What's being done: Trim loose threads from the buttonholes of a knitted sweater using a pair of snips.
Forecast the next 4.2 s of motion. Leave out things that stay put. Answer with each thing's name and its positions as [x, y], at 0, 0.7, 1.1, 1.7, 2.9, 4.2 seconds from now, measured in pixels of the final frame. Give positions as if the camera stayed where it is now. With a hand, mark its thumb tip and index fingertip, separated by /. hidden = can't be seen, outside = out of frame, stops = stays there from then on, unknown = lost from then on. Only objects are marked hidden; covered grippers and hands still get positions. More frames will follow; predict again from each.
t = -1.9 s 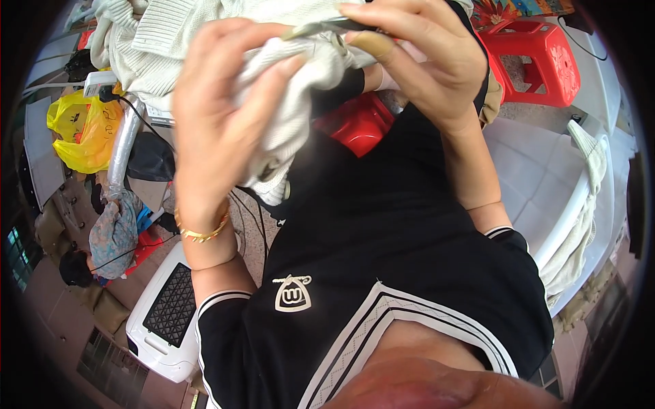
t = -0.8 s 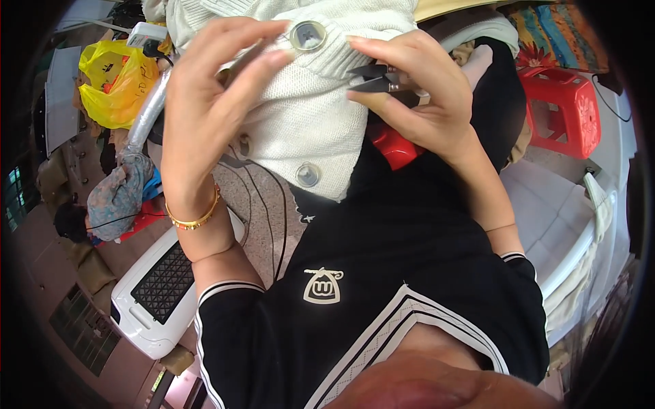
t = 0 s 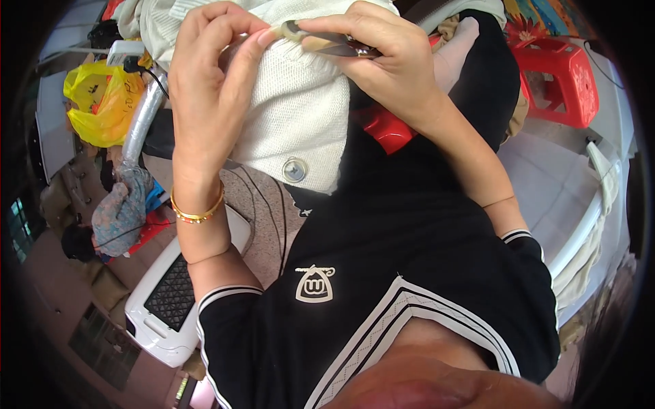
metal thread snips: [346, 46] [348, 11] [329, 53] [322, 19] [315, 21] [325, 23]
cream knitted buttoned sweater: [292, 102] [304, 101] [301, 108] [301, 101] stops
left hand: [265, 38]/[260, 32] [274, 26]/[268, 21] [273, 22]/[266, 20] [268, 22]/[269, 17] [267, 23]/[264, 20] [253, 27]/[255, 23]
right hand: [331, 48]/[307, 11] [323, 28]/[304, 8] [338, 68]/[334, 26] [329, 38]/outside [333, 40]/[328, 5] [339, 27]/[339, 3]

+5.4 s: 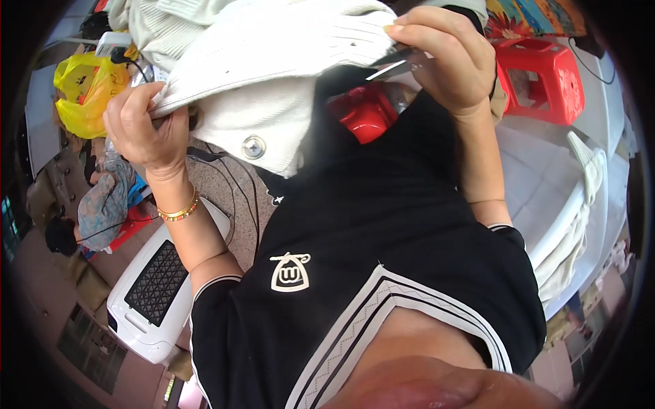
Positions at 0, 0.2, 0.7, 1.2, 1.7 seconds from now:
metal thread snips: [397, 63] [387, 67] [405, 61] [391, 96] [397, 119]
cream knitted buttoned sweater: [271, 66] [278, 72] [262, 83] [271, 106] [262, 107]
left hand: [168, 90]/[157, 86] [175, 100]/[168, 95] [173, 102]/[160, 102] [216, 130]/[168, 120] [234, 146]/[244, 148]
right hand: [398, 33]/[390, 23] [398, 42]/[391, 34] [427, 59]/[432, 57] [399, 66]/[369, 57] [382, 95]/[369, 81]

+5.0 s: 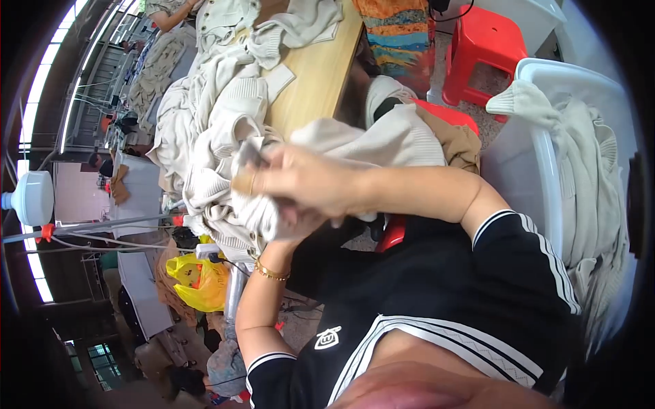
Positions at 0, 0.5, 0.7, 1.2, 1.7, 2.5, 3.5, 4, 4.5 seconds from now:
metal thread snips: [253, 156] [403, 89] [411, 102] [392, 148] [386, 160] [353, 174] [261, 200] hidden hidden
cream knitted buttoned sweater: [343, 153] [198, 159] [191, 72] [200, 127] [200, 127] hidden hidden hidden hidden
cream knitted buttoned sweater: [220, 179] [220, 179] [220, 179] [220, 179] [235, 170] [243, 218] [207, 217] [203, 222] [185, 260]
left hand: [328, 210]/[321, 190] [47, 116]/[45, 101] [229, 27]/[231, 6] [190, 109]/[185, 103] [229, 168]/[217, 157] [209, 233]/[205, 228] [251, 225]/[244, 214] [213, 211]/[209, 203] [138, 265]/[137, 251]
right hand: [234, 185]/[255, 204] [391, 87]/[377, 121] [408, 106]/[398, 127] [384, 152]/[383, 168] [375, 168]/[378, 182] [344, 195]/[339, 194] [271, 216]/[233, 205] [160, 153]/[166, 150] unknown

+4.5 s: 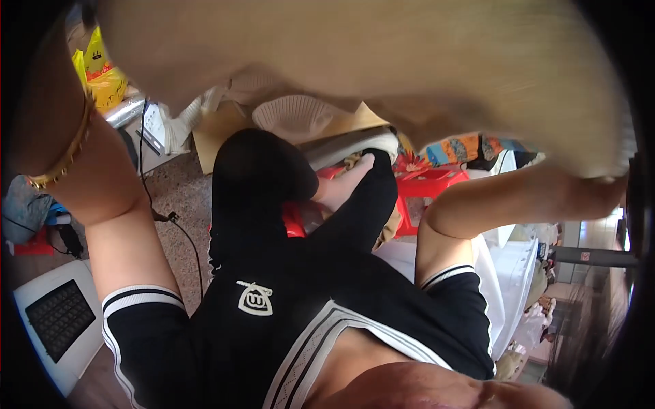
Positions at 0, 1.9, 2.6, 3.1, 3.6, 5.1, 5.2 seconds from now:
metal thread snips: hidden hidden [352, 126] [312, 107] [307, 107] [302, 147] [297, 151]
cream knitted buttoned sweater: [348, 56] [289, 135] [294, 135] [291, 131] [288, 132] [264, 156] [263, 157]
left hand: outside [252, 121]/[257, 108] [280, 107]/[286, 102] [279, 101]/[283, 98] [278, 104]/[287, 100] [246, 178]/[236, 154] [247, 176]/[236, 152]
right hand: [607, 139]/[603, 121] [353, 100]/[354, 101] [331, 122]/[342, 96] [312, 116]/[316, 94] [309, 114]/[311, 94] [294, 163]/[295, 128] [291, 167]/[291, 132]

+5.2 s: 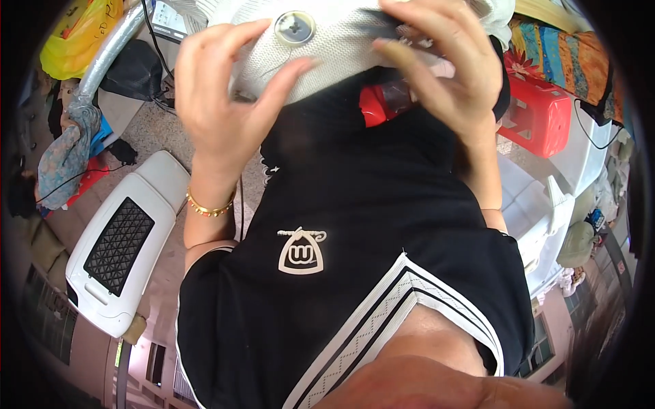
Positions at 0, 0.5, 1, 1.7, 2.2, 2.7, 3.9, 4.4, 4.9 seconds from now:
metal thread snips: [394, 29] [362, 49] [362, 38] [330, 46] [335, 26] [336, 1] outside [405, 19] [404, 20]
cream knitted buttoned sweater: [322, 41] [318, 36] [325, 36] [303, 45] [302, 48] [308, 33] [327, 20] [289, 35] [357, 26]
left hand: [301, 62]/[272, 30] [286, 42]/[255, 17] [300, 10]/[294, 0] [266, 19]/[267, 3] [282, 23]/[266, 8] outside outside [219, 81]/[212, 57] [302, 51]/[312, 13]
right hand: [381, 53]/outside [357, 72]/[352, 17] [351, 52]/[361, 23] [336, 44]/[322, 19] [329, 39]/[334, 1] [335, 12]/outside outside [371, 13]/outside unknown

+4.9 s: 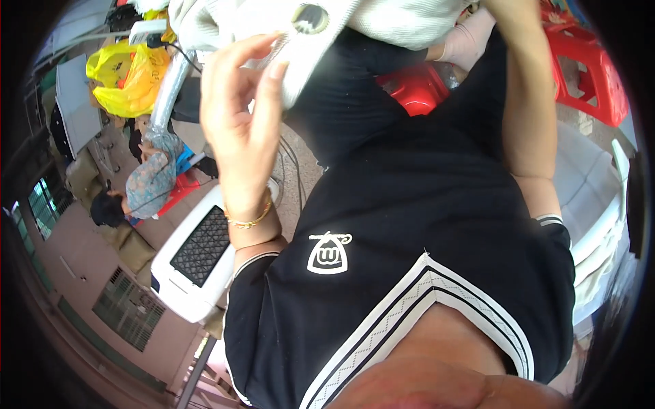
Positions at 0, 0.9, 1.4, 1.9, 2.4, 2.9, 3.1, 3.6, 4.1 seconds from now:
metal thread snips: [357, 4] [357, 5] [354, 11] [333, 14] [321, 11] [314, 10] [319, 8] [336, 6] [410, 26]
cream knitted buttoned sweater: [312, 31] [299, 34] [297, 37] [299, 39] [303, 41] [303, 40] [303, 43] [302, 36] [281, 53]
left hand: [279, 69]/[269, 39] [287, 15]/[287, 9] [279, 5]/[279, 3] [282, 4]/[281, 2] [281, 10]/[278, 4] [279, 4]/[277, 4] [279, 4]/[278, 2] outside [227, 68]/[210, 54]

